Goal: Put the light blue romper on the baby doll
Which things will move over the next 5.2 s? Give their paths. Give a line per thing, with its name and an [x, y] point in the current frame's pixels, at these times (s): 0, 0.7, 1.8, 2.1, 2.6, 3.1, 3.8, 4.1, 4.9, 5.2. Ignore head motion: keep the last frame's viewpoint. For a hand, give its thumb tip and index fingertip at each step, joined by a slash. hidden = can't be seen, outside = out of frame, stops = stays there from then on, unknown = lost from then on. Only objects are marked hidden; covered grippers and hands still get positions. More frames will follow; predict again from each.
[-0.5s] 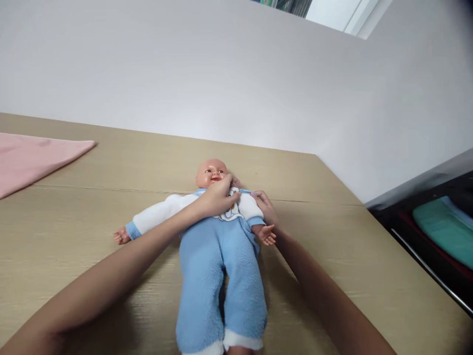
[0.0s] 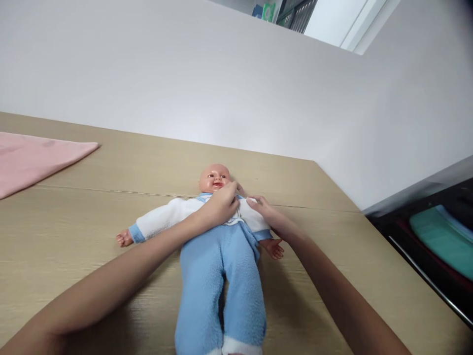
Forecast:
baby doll in white top: [220, 217] [219, 223] [220, 215] [219, 216] [221, 216] [221, 216] [242, 216] [232, 210] [203, 207] [193, 196]
light blue romper: [221, 264] [222, 272] [222, 266] [221, 267] [221, 269] [221, 269] [244, 276] [229, 301] [198, 281] [184, 273]
left hand: [234, 199]/[242, 194] [240, 201]/[241, 200] [189, 225]/[187, 231] [188, 223]/[187, 230] [180, 221]/[178, 223] [173, 238]/[175, 237] [184, 236]/[171, 230] [204, 223]/[199, 202] [151, 173]/[154, 166] [130, 179]/[144, 177]

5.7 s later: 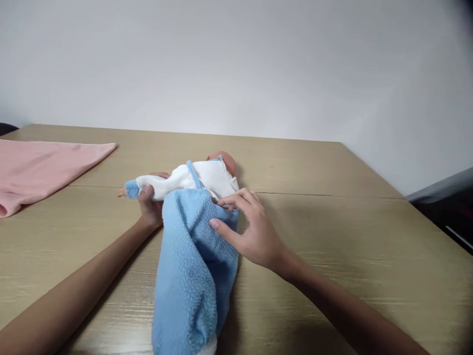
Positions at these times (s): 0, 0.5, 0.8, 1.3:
light blue romper: [196, 261] [194, 252] stops
right hand: [214, 221]/[220, 209] [212, 192]/[223, 195] [226, 214]/[232, 207] [235, 208]/[240, 208]

